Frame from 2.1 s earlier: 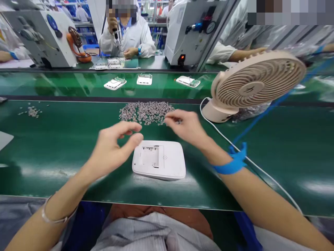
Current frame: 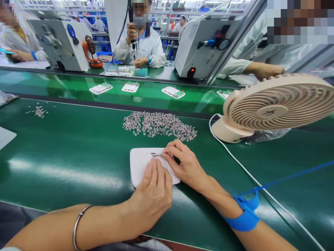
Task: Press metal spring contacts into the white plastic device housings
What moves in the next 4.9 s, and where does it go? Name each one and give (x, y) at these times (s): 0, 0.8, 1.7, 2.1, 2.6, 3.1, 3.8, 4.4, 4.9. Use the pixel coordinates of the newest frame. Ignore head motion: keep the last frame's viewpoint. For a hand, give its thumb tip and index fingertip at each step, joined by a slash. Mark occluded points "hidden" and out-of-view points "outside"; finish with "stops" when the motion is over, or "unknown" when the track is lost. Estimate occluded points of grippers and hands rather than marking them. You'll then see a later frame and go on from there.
white plastic device housing: (151, 166) (151, 165) (150, 166) (105, 148) (97, 142) stops
white plastic device housing: hidden hidden hidden hidden hidden hidden outside outside (330, 171)
left hand: (166, 184)/(165, 166) (168, 182)/(167, 166) (168, 184)/(168, 165) (132, 149)/(131, 139) (158, 169)/(158, 151) (146, 145)/(133, 129) (144, 141)/(137, 125) stops
right hand: (167, 152)/(163, 156) (173, 158)/(163, 158) (166, 154)/(165, 153) (190, 140)/(187, 141) (180, 143)/(175, 140) (186, 145)/(183, 147) (186, 143)/(181, 145) (283, 142)/(281, 142) (292, 160)/(282, 158)

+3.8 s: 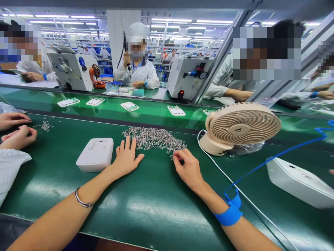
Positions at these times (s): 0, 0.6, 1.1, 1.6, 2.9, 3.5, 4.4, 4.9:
white plastic device housing: (302, 183) (302, 183) (299, 181) (292, 188) (173, 184) (161, 184) (157, 183) (157, 183)
left hand: (141, 154)/(135, 139) (141, 155)/(136, 141) (140, 154)/(136, 140) (139, 150)/(137, 138) (172, 213)/(178, 203) (176, 208)/(171, 198) (172, 208)/(174, 190) (173, 206)/(174, 188)
right hand: (177, 155)/(174, 158) (257, 156)/(257, 156) (270, 172)/(263, 171) (271, 185)/(265, 184) (191, 192)/(193, 194) (189, 186)/(191, 186) (174, 176)/(171, 178) (178, 183)/(170, 178)

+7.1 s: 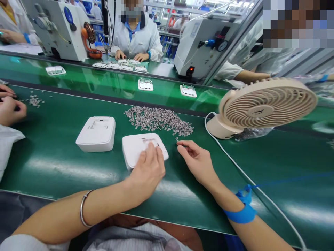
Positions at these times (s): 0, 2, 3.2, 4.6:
white plastic device housing: (144, 150) (75, 132) stops

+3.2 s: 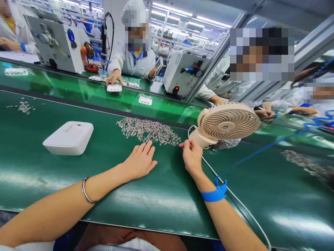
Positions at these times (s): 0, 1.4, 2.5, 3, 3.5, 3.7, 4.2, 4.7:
left hand: (154, 161)/(153, 148) (131, 129)/(126, 119) (150, 156)/(147, 162) (150, 154)/(148, 159) (151, 155)/(149, 161) (152, 156)/(149, 160) (150, 153)/(146, 162) (149, 156)/(147, 161)
right hand: (186, 140)/(182, 144) (153, 158)/(150, 161) (154, 155)/(155, 151) (152, 155)/(149, 150) (154, 156)/(149, 157) (154, 156)/(150, 158) stops

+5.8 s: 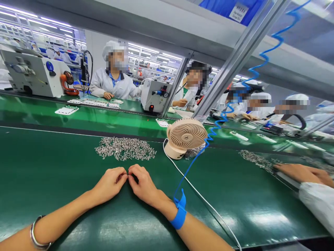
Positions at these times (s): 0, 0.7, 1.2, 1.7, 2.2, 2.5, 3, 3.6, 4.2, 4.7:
white plastic device housing: hidden hidden hidden hidden (225, 174) (225, 174) (225, 174) (225, 179) (166, 199) (133, 208)
left hand: (128, 174)/(124, 181) (128, 175)/(127, 180) (126, 173)/(126, 179) (126, 172)/(120, 182) (126, 173)/(123, 181) (127, 173)/(127, 177) (131, 173)/(130, 173) (129, 172)/(128, 176) (129, 169)/(129, 173) (132, 179)/(134, 177)
right hand: (131, 175)/(128, 178) (131, 175)/(129, 179) (132, 176)/(128, 179) (129, 177)/(124, 180) (133, 171)/(131, 176) (129, 172)/(126, 176) (199, 163)/(194, 163) (210, 175)/(209, 178) (181, 220)/(171, 218) (163, 207)/(159, 214)

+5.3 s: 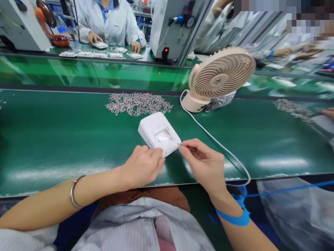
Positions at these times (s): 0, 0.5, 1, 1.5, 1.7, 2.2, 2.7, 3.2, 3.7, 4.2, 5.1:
white plastic device housing: (159, 135) (147, 137) (143, 135) (142, 134) (142, 134) (144, 135) (87, 130) (54, 115) (54, 115) (54, 115) hidden
left hand: (160, 155)/(158, 148) (158, 151)/(161, 146) (158, 153)/(161, 143) (159, 153)/(158, 141) (159, 153)/(159, 140) (158, 154)/(158, 142) (113, 126)/(113, 121) (131, 118)/(125, 107) (135, 123)/(136, 114) (133, 125)/(134, 125) (137, 128)/(138, 120)
right hand: (183, 146)/(181, 149) (167, 131)/(164, 134) (162, 131)/(159, 133) (163, 135)/(157, 134) (163, 137)/(156, 135) (159, 131)/(159, 129) (163, 123)/(162, 124) (152, 120)/(150, 118) (145, 116)/(142, 120) (139, 126)/(137, 127) (227, 113)/(222, 115)

